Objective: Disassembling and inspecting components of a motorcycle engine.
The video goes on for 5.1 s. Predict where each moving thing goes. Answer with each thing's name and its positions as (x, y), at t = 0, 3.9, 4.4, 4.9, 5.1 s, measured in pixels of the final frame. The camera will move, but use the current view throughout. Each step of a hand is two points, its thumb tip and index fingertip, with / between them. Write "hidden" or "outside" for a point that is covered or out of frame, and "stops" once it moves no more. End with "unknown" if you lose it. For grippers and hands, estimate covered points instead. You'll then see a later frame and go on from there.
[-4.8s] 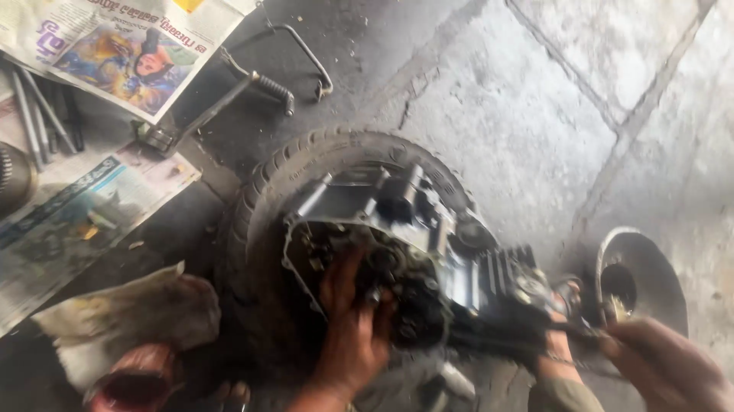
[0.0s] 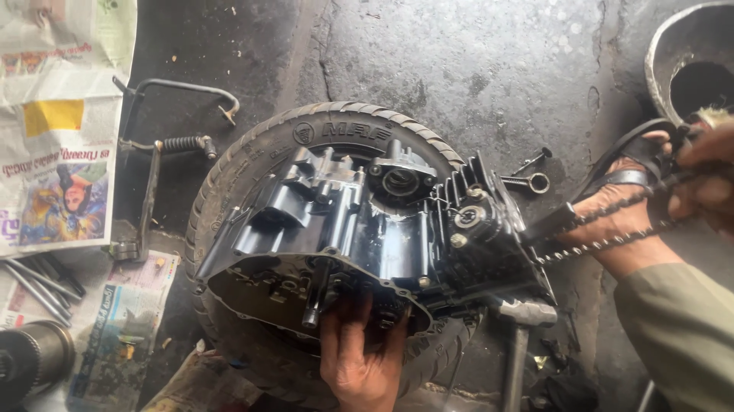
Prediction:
motorcycle engine block with finned cylinder: (373, 246) (370, 235) (377, 230) (379, 231) (357, 239)
metal timing chain: (614, 225) hidden hidden hidden (574, 224)
left hand: (404, 311)/(369, 289) (416, 303)/(370, 293) (413, 306)/(372, 291) (414, 301)/(374, 288) (392, 292)/(356, 289)

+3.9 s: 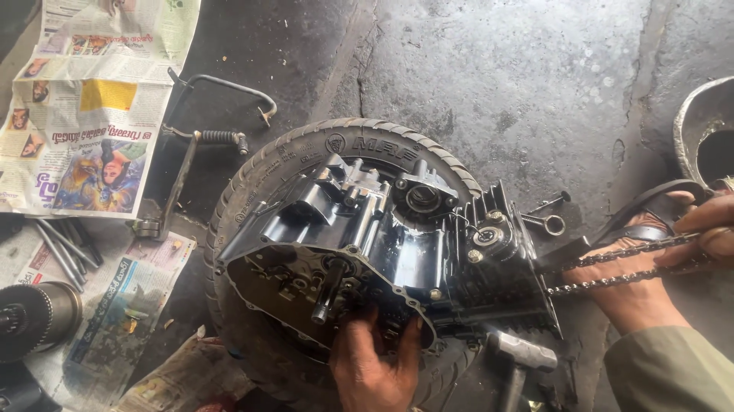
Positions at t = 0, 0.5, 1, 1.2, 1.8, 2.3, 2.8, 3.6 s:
motorcycle engine block with finned cylinder: (384, 252) (392, 248) (393, 249) (373, 253) (357, 252) (349, 255) (355, 254) (356, 256)
metal timing chain: hidden hidden hidden (576, 271) (616, 286) (603, 284) stops
left hand: (418, 321)/(377, 305) (415, 323)/(378, 303) (416, 319)/(381, 301) (397, 307)/(364, 299) (367, 293)/(337, 285) (366, 296)/(336, 282) (373, 300)/(342, 289) (374, 301)/(347, 297)

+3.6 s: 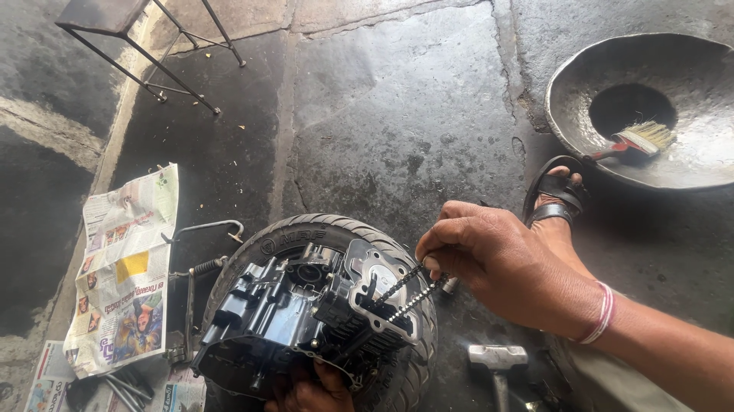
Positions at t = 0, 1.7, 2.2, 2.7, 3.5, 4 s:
motorcycle engine block with finned cylinder: (298, 323) (303, 266) (312, 251) (340, 250) (315, 294) (260, 278)
metal timing chain: (404, 294) hidden hidden (479, 170) (432, 227) (488, 147)
left hand: (319, 356)/(302, 360) (328, 328)/(308, 299) (340, 302)/(345, 295) (348, 288)/(345, 294) (230, 324)/(229, 320) (218, 271)/(244, 254)

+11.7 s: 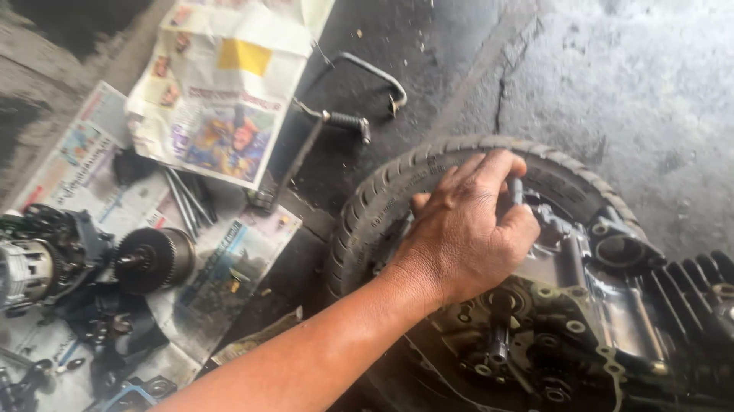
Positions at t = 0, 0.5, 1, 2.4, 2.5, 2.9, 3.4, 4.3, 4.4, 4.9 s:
motorcycle engine block with finned cylinder: (562, 303) (560, 322) (570, 321) (589, 316) (594, 311) (612, 311) (595, 312) (580, 288) (606, 291) (598, 275)
left hand: (519, 214)/(516, 173) (513, 213)/(512, 186) (520, 204)/(515, 177) (532, 186)/(523, 175) (525, 182)/(519, 172) (538, 172)/(532, 167) (559, 157)/(537, 143) (544, 145)/(526, 129) (564, 143)/(545, 132) (591, 128)/(579, 122)

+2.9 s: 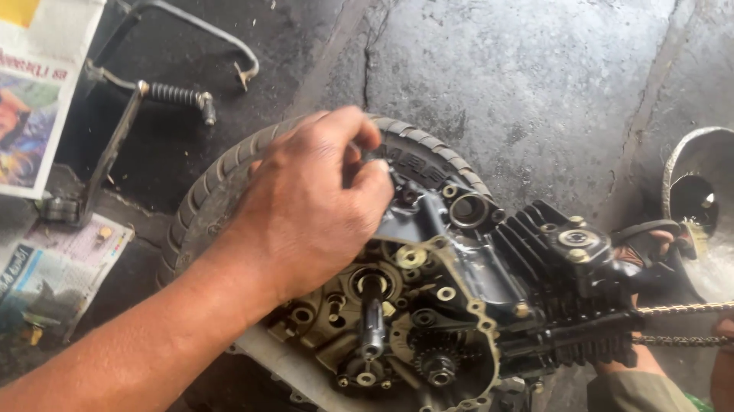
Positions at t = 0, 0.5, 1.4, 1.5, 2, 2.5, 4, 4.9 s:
motorcycle engine block with finned cylinder: (442, 300) (429, 300) (417, 276) (437, 274) (431, 256) (431, 259) (471, 274) (460, 277)
metal timing chain: hidden hidden (644, 261) (643, 262) (609, 246) (601, 235) (635, 231) (614, 237)
left hand: (371, 166)/(367, 158) (390, 148)/(371, 131) (377, 135)/(360, 115) (395, 134)/(377, 119) (417, 117)/(407, 110) (433, 112)/(421, 100) (464, 354)/(467, 280) (464, 343)/(454, 301)

